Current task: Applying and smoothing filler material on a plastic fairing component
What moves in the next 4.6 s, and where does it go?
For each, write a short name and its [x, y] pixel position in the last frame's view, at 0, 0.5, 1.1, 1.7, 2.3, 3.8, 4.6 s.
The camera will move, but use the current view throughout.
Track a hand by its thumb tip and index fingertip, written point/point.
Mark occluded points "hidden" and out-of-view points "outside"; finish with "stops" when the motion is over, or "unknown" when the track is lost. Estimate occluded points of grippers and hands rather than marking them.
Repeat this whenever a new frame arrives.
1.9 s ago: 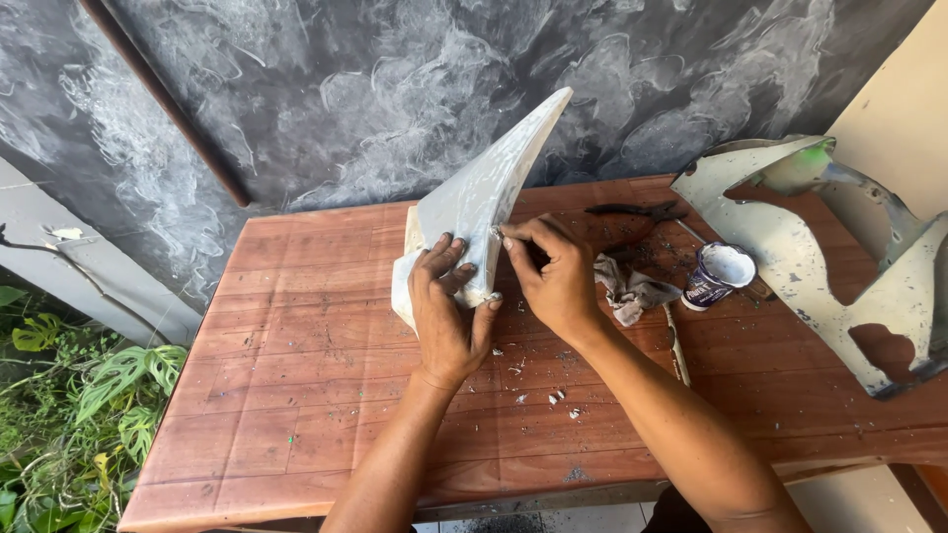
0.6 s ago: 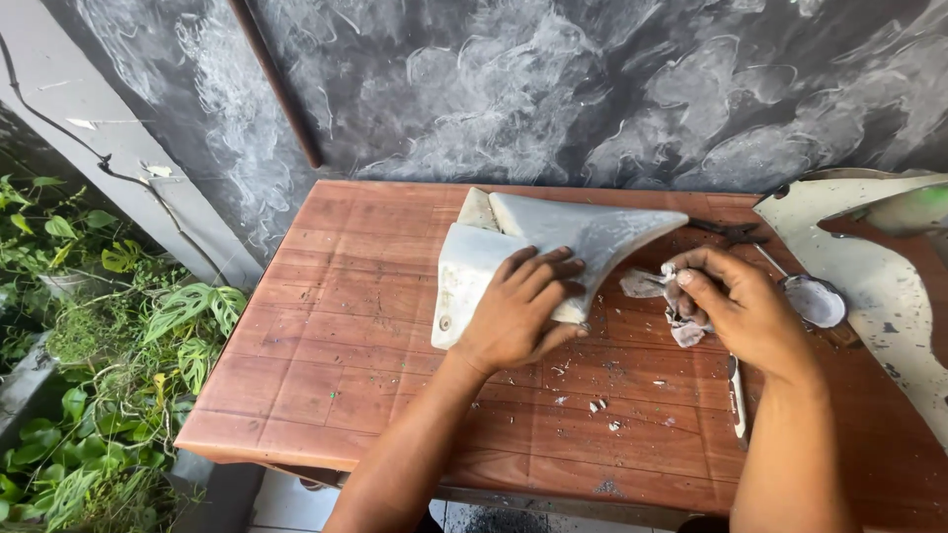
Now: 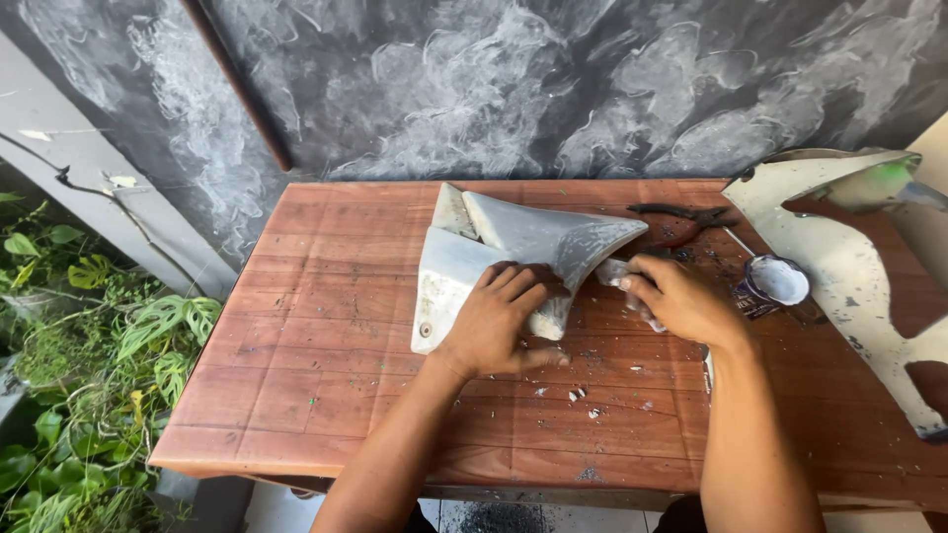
white plastic fairing panel: [511, 258] [525, 256] [509, 263] [509, 265] [532, 277] [508, 275] [512, 271]
small filler applicator: [618, 281] [628, 265] [612, 275] hidden hidden [645, 221] [587, 244]
crumpled grey rag: [633, 290] [616, 272] [611, 280] [611, 280] [611, 280] [611, 280] hidden
left hand: [570, 359]/[543, 306] [516, 307]/[502, 256] [435, 243]/[415, 227] [431, 240]/[416, 249] [518, 343]/[478, 309] [562, 360]/[539, 245] [559, 352]/[527, 248]
right hand: [629, 279]/[627, 296] [627, 273]/[612, 259] [591, 292]/[596, 272] [567, 305]/[596, 255] [636, 265]/[638, 244] [648, 246]/[648, 205] [601, 248]/[593, 242]

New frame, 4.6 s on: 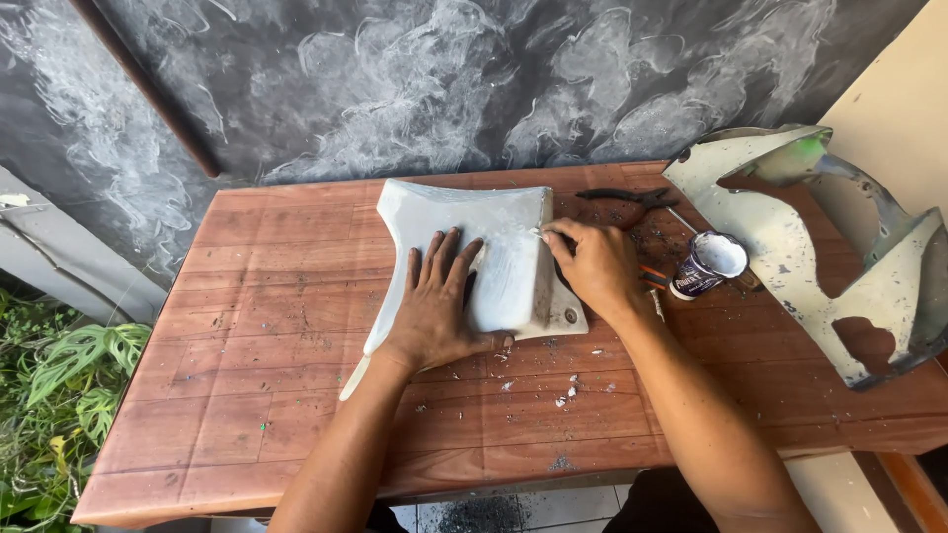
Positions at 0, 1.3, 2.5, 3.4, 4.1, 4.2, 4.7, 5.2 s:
small filler applicator: [539, 232] [532, 234] [528, 232] [522, 237] [525, 250] [525, 254] [523, 279] [523, 261]
right hand: [553, 236]/[545, 231] [543, 238]/[536, 229] [538, 238]/[535, 230] [532, 247]/[529, 239] [544, 256]/[534, 249] [546, 261]/[531, 257] [542, 287]/[533, 284] [540, 268]/[532, 264]

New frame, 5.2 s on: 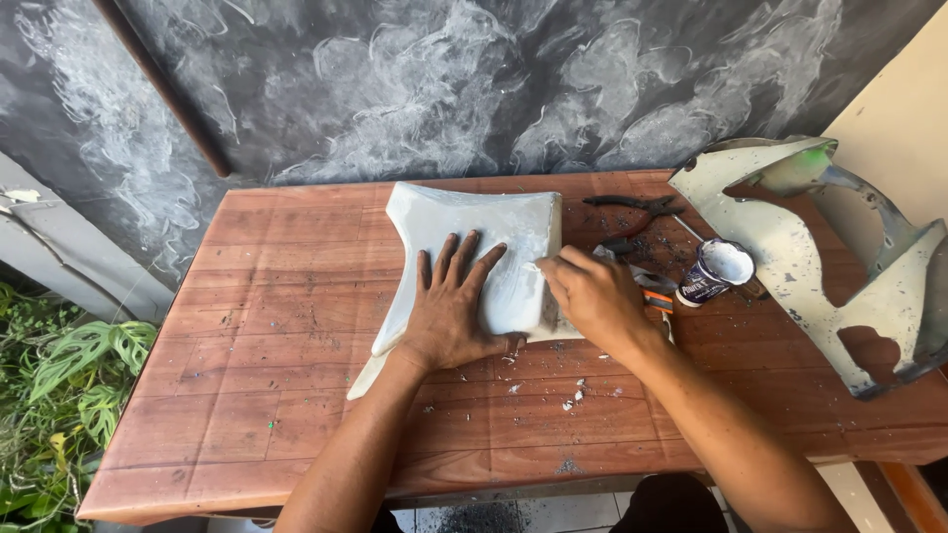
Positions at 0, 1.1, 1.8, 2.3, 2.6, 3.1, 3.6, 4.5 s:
small filler applicator: [533, 265] [541, 287] [546, 263] [543, 285] [543, 250] [545, 234] [541, 284] [543, 292]
left hand: [528, 345]/[505, 245] [526, 343]/[507, 245] [529, 342]/[507, 246] [531, 339]/[507, 246] [534, 337]/[506, 243] [528, 329]/[502, 242] [531, 327]/[502, 242] [541, 312]/[499, 235]
right hand: [550, 273]/[542, 268] [557, 295]/[546, 291] [564, 270]/[553, 266] [562, 293]/[548, 288] [558, 252]/[548, 249] [557, 239]/[549, 231] [553, 291]/[544, 285] [553, 297]/[545, 292]

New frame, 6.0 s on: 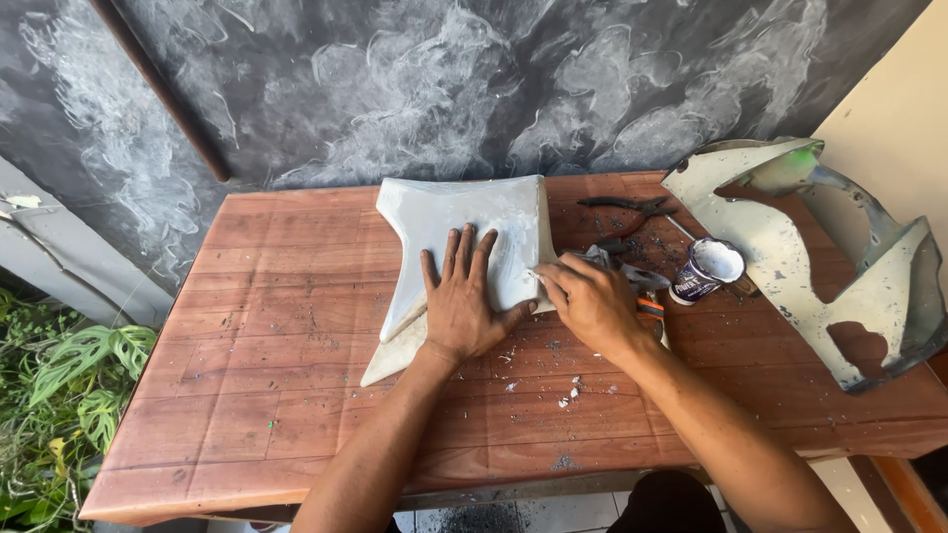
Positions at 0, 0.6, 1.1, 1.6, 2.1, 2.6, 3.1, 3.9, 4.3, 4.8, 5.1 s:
white plastic fairing panel: [465, 259] [466, 258] [466, 258] [466, 257] [465, 256] [463, 256] [462, 257] [466, 254] [467, 250] [472, 244] [472, 241]
small filler applicator: [532, 272] [533, 269] [534, 280] [536, 280] [531, 292] [524, 267] [519, 292] [529, 287] [528, 290] [554, 265] [547, 275]
right hand: [548, 277]/[537, 269] [553, 273]/[543, 264] [549, 287]/[541, 280] [554, 288]/[545, 280] [549, 303]/[536, 294] [541, 270]/[530, 266] [537, 300]/[524, 291] [545, 296]/[536, 286] [541, 302]/[532, 291] [564, 278]/[557, 268] [555, 290]/[551, 282]

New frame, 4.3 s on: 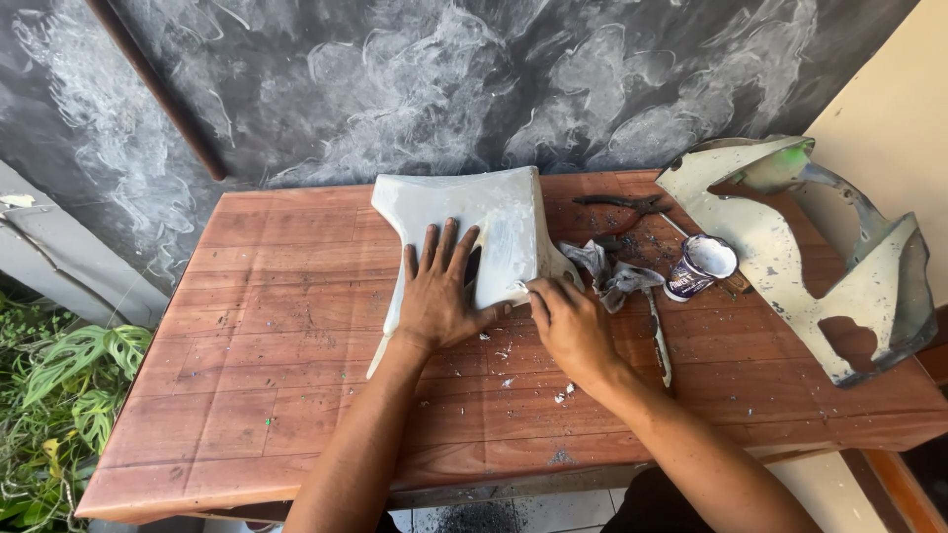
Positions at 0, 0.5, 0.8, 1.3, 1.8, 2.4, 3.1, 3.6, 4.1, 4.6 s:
small filler applicator: [523, 287] [549, 262] [542, 272] [540, 275] [544, 246] [532, 265] [522, 288] [520, 291] [544, 250] [520, 293]
left hand: [517, 309]/[477, 227] [528, 302]/[485, 227] [526, 302]/[488, 230] [527, 303]/[486, 228] [527, 303]/[487, 231] [528, 301]/[485, 231] [527, 299]/[483, 227] [526, 302]/[483, 226] [524, 297]/[487, 232] [528, 297]/[510, 298]
right hand: [536, 299]/[527, 288] [558, 275]/[552, 265] [550, 287]/[545, 279] [546, 289]/[539, 277] [559, 251]/[551, 245] [548, 274]/[537, 264] [538, 296]/[524, 288] [532, 304]/[521, 294] [562, 258]/[546, 250] [534, 297]/[527, 281]

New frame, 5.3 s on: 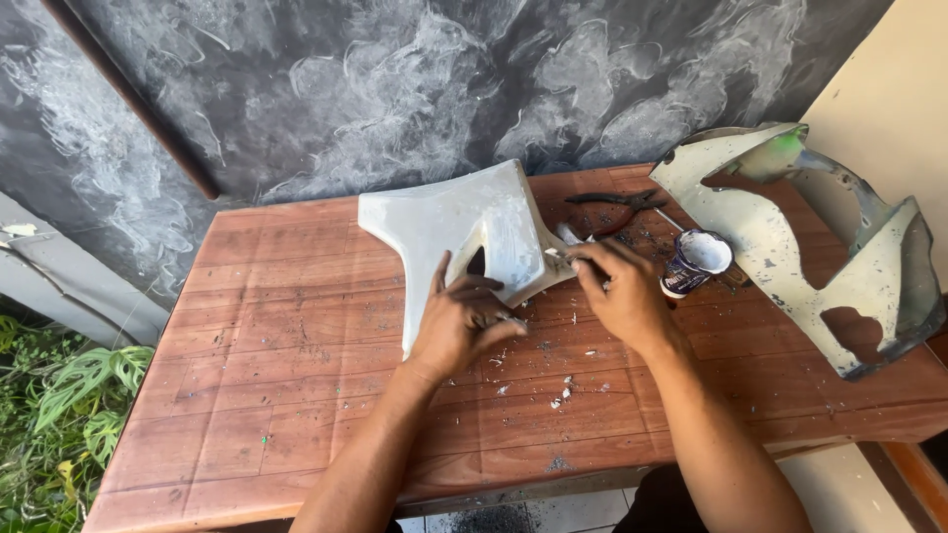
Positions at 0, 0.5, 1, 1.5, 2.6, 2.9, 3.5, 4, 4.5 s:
small filler applicator: [564, 258] [558, 258] [525, 212] [492, 204] [486, 246] [495, 209] [490, 216] [489, 243] [503, 222]
left hand: [529, 328]/[507, 322] [545, 341]/[530, 332] [514, 333]/[464, 249] [508, 325]/[467, 249] stops
right hand: [582, 265]/[570, 252] [576, 262]/[564, 247] [525, 216]/[525, 208] [500, 204]/[499, 201] [495, 246]/[497, 255] [503, 211]/[501, 207] [498, 219]/[495, 214] [499, 244]/[498, 248] [511, 227]/[512, 219]

